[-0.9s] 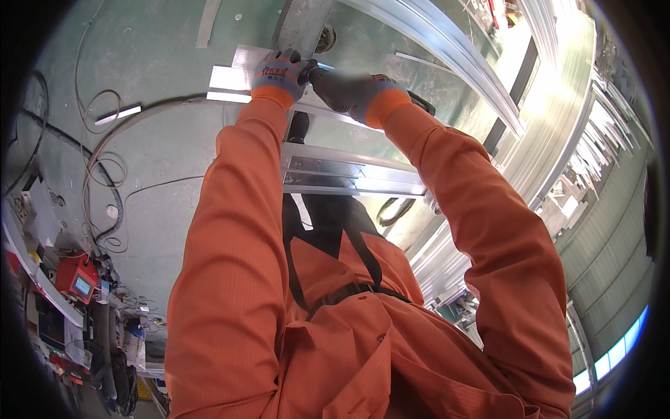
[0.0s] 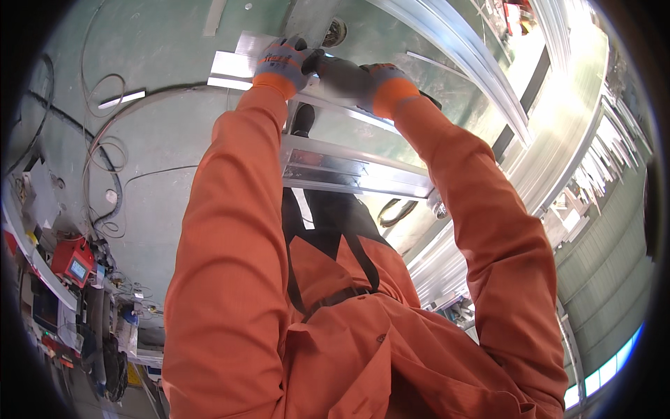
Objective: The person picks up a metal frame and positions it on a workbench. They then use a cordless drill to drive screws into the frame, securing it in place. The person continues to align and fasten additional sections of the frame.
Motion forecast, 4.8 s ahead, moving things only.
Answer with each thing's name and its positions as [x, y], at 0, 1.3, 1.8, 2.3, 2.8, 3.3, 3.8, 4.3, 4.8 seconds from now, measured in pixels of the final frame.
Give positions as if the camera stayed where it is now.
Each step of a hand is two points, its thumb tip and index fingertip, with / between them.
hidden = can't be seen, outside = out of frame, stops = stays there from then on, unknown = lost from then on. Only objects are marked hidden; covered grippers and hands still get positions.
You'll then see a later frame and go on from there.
black cordless drill: [350, 81] [348, 118] [342, 108] [324, 110] [318, 111] [325, 106] [329, 107] stops
left hand: [303, 67]/[305, 55] [296, 84]/[303, 69] stops
right hand: [365, 94]/[365, 89] [334, 129]/[332, 120] [332, 127]/[332, 124] [334, 130]/[337, 121] [332, 128]/[336, 121] [338, 123]/[346, 116] [347, 124]/[349, 116] [350, 124]/[348, 115] [344, 122]/[351, 116]

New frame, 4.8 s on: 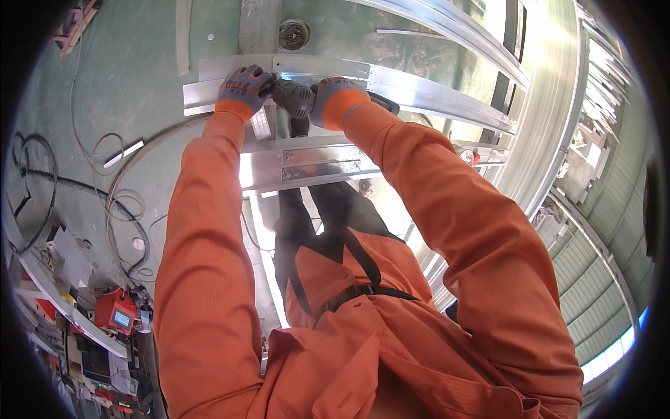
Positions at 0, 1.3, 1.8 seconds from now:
black cordless drill: [300, 100] [412, 210] [402, 207]
left hand: [264, 90]/[269, 79] [260, 96]/[259, 75] [279, 238]/[268, 227]
right hand: [316, 109]/[324, 102] [415, 225]/[418, 224] [404, 222]/[404, 214]

